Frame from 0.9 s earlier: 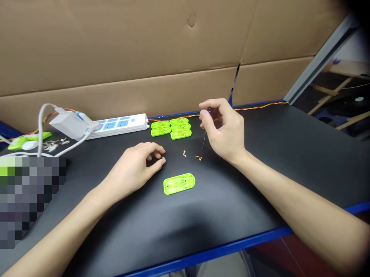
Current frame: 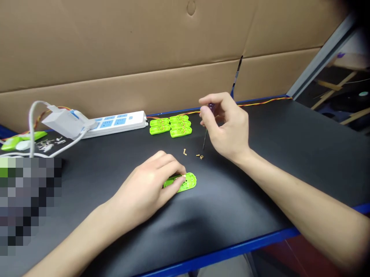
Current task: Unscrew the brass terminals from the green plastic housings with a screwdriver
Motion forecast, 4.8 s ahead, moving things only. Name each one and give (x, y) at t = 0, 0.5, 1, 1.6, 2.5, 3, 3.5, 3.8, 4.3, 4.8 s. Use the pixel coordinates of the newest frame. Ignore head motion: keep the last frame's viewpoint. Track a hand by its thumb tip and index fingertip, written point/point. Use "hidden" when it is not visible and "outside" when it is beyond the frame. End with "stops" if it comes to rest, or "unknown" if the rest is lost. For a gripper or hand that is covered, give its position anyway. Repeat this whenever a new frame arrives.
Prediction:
screwdriver with purple and red handle: (207, 125) (207, 125) (207, 126) (206, 127) (204, 131) (196, 135) (198, 132) (200, 130) (206, 128) (204, 130)
small brass terminal block: (201, 157) (201, 157) (201, 157) (201, 157) (201, 157) (186, 166) hidden hidden hidden hidden
left hand: (184, 178)/(184, 179) (183, 187)/(182, 176) (185, 192)/(179, 185) (186, 191)/(185, 181) (184, 176)/(183, 167) (182, 170)/(182, 165) (177, 165)/(181, 162) (174, 165)/(180, 161) (172, 164)/(177, 161) (175, 164)/(181, 161)
right hand: (204, 110)/(201, 106) (205, 109)/(201, 105) (204, 110)/(201, 106) (204, 110)/(201, 105) (202, 114)/(198, 109) (197, 114)/(196, 109) (201, 110)/(200, 108) (200, 113)/(199, 107) (207, 107)/(204, 102) (201, 112)/(199, 107)

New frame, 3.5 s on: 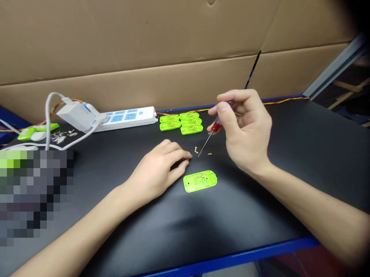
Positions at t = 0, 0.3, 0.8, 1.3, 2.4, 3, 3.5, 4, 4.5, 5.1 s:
screwdriver with purple and red handle: (216, 129) (217, 127) (224, 124) (220, 127) (209, 132) (205, 134) (202, 137) (185, 138) stops
tiny brass screw: (210, 154) (210, 154) (210, 154) (210, 154) (191, 160) (190, 160) (189, 160) hidden hidden hidden
right hand: (221, 105)/(220, 103) (219, 108)/(218, 102) (226, 102)/(224, 97) (219, 108)/(217, 103) (212, 115)/(215, 106) (208, 120)/(210, 111) (204, 125)/(205, 114) (190, 136)/(170, 100) (189, 135)/(181, 98) (187, 136)/(178, 105)

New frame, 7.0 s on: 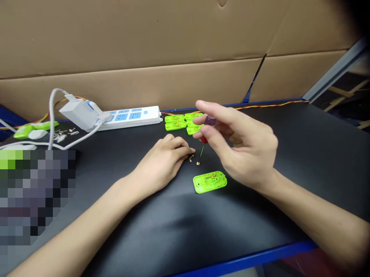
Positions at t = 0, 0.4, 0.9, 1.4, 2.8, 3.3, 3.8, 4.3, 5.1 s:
left hand: (189, 155)/(198, 154) (193, 159)/(197, 158) (196, 161)/(196, 160) (197, 161)/(194, 161) (197, 163)/(198, 163) (196, 163)/(199, 165) (197, 163)/(197, 165) stops
right hand: (207, 133)/(196, 105) (208, 131)/(196, 105) (207, 132)/(196, 106) (207, 133)/(196, 106) (208, 128)/(200, 99) (199, 130)/(197, 107) (198, 132)/(193, 111) (194, 132)/(191, 110) (201, 130)/(189, 106)

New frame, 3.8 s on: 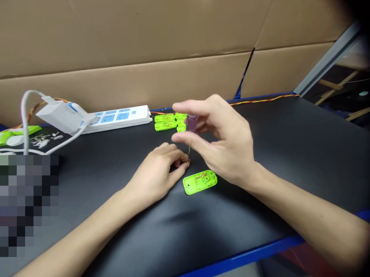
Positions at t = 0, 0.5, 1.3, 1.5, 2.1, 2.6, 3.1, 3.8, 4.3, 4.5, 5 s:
left hand: (187, 163)/(188, 166) (188, 163)/(187, 166) (187, 163)/(185, 167) (188, 163)/(185, 167) (188, 163)/(188, 166) (188, 164)/(188, 166) (185, 163)/(187, 166) (184, 162)/(186, 161) (188, 164)/(187, 166) (188, 164)/(187, 163) (182, 161)/(184, 158)
right hand: (180, 133)/(173, 112) (175, 133)/(172, 111) (183, 131)/(167, 106) (179, 135)/(168, 113) (191, 125)/(171, 102) (186, 129)/(169, 105) (190, 128)/(173, 102) (181, 132)/(170, 108) (191, 131)/(169, 106) (184, 132)/(175, 122) (191, 128)/(174, 113)

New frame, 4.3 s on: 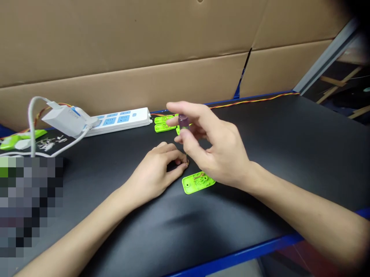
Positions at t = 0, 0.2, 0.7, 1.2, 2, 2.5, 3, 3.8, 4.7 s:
screwdriver with purple and red handle: (185, 135) (187, 138) (188, 136) (189, 134) (191, 137) (164, 159) (186, 190) (192, 130) (176, 137)
left hand: (187, 164)/(187, 166) (187, 164)/(187, 163) (182, 161)/(184, 158) (184, 160)/(185, 159) (186, 164)/(185, 166) (186, 163)/(188, 161) (179, 162)/(180, 165) (179, 162)/(182, 164) (179, 161)/(178, 164)
right hand: (188, 132)/(166, 109) (181, 133)/(172, 124) (188, 129)/(171, 115) (188, 127)/(172, 114) (177, 132)/(173, 118) (182, 141)/(161, 126) (166, 161)/(157, 157) (194, 125)/(193, 101) (180, 130)/(160, 113)

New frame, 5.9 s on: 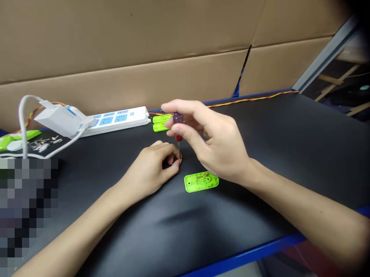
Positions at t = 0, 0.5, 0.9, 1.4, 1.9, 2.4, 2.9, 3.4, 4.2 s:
screwdriver with purple and red handle: (179, 135) (180, 138) (185, 139) (219, 109) (210, 119) (210, 121) (214, 117) (217, 114) (217, 115)
green plastic housing: (201, 182) (201, 182) (201, 182) (201, 182) (204, 179) (205, 177) (202, 177) (181, 161) (165, 129)
small brass terminal block: (180, 158) (180, 159) (182, 159) (195, 172) (202, 176) (210, 181) hidden hidden hidden
left hand: (178, 162)/(176, 165) (179, 162)/(174, 169) (181, 162)/(178, 166) (194, 173)/(193, 173) (208, 184)/(205, 184) (202, 186)/(209, 180) (199, 185)/(210, 183) (181, 168)/(181, 163) (165, 135)/(162, 126)
right hand: (180, 125)/(162, 111) (184, 131)/(164, 121) (185, 133)/(180, 124) (224, 93)/(225, 81) (209, 109)/(206, 97) (209, 108)/(205, 98) (211, 105)/(208, 94) (216, 103)/(213, 92) (215, 103)/(212, 93)

